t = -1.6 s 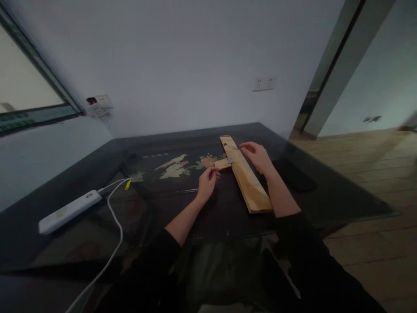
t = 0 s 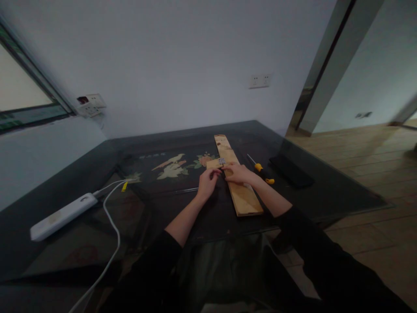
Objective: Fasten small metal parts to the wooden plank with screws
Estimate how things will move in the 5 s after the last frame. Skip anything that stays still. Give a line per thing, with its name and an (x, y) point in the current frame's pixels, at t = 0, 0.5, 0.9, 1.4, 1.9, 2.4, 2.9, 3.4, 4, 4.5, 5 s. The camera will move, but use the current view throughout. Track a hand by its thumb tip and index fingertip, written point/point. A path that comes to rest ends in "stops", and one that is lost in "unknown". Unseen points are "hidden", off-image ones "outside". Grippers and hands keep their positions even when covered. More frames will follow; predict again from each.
long wooden plank: (235, 173) (228, 180) (222, 185) stops
small wooden block: (212, 164) (207, 168) (204, 176) stops
small metal hinge: (222, 161) (214, 166) (209, 172) stops
left hand: (215, 174)/(221, 173) (213, 171)/(217, 169) (203, 165)/(205, 162) (202, 169)/(204, 168) (206, 170)/(204, 171) (206, 169)/(205, 169) (206, 169)/(207, 168) (206, 169)/(206, 168) (206, 168)/(205, 170) (203, 164)/(202, 168) (205, 163)/(205, 168)
right hand: (226, 179)/(222, 168) (218, 187)/(215, 175) (211, 196)/(209, 183) (209, 164)/(206, 161) (210, 171)/(206, 170) (211, 170)/(207, 169) (211, 170)/(206, 167) (211, 170)/(206, 167) (211, 170)/(207, 168) (211, 171)/(207, 168) (207, 169)/(203, 164)

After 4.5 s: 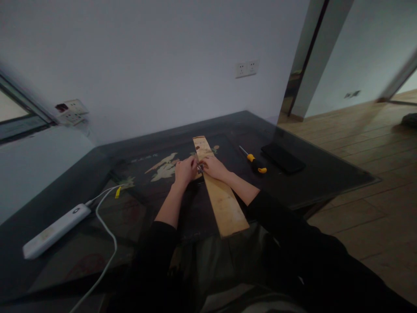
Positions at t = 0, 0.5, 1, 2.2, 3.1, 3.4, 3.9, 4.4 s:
left hand: (195, 161)/(195, 165) (197, 160)/(197, 165) (197, 166)/(196, 170) (201, 171)/(200, 173) (201, 168)/(199, 172) stops

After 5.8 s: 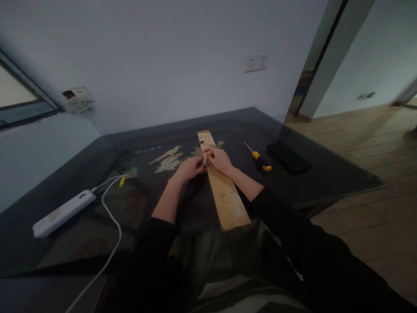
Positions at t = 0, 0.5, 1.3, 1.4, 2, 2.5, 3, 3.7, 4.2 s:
left hand: (203, 166)/(202, 168) (204, 165)/(203, 166) (204, 165)/(201, 168) (203, 166)/(201, 169) (203, 165)/(201, 167) (201, 157)/(198, 158) (204, 155)/(203, 155) (205, 161)/(207, 160) (203, 157)/(205, 159)
right hand: (208, 156)/(203, 153) (208, 156)/(203, 153) (208, 156)/(204, 153) (208, 156)/(203, 153) (208, 156)/(203, 153) (208, 156)/(203, 153) (207, 153)/(207, 151) (207, 155)/(205, 153) (203, 161)/(198, 161)

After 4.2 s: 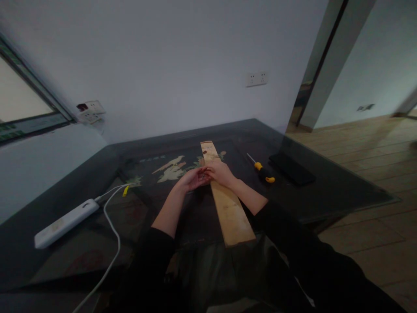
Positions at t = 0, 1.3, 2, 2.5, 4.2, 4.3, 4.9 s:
small wooden block: (203, 183) (178, 176) (166, 177) stops
left hand: (206, 168)/(208, 170) (175, 175)/(172, 175) (171, 173)/(170, 174) (173, 183)/(175, 182) unknown
right hand: (206, 171)/(201, 172) (205, 167)/(205, 170) (209, 165)/(206, 163) (209, 171)/(210, 171) stops

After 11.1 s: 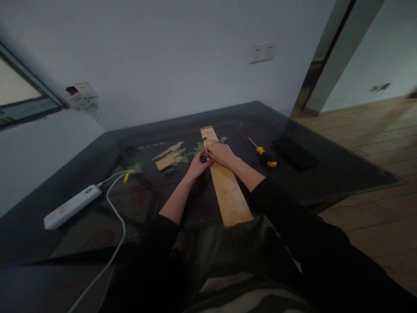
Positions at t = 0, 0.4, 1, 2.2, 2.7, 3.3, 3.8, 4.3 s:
right hand: (207, 152)/(207, 151) (206, 153)/(208, 152) (207, 152)/(209, 152) (207, 151)/(208, 151) (207, 150)/(207, 150) (208, 145)/(207, 146) (214, 151)/(209, 150) (217, 161)/(211, 159)

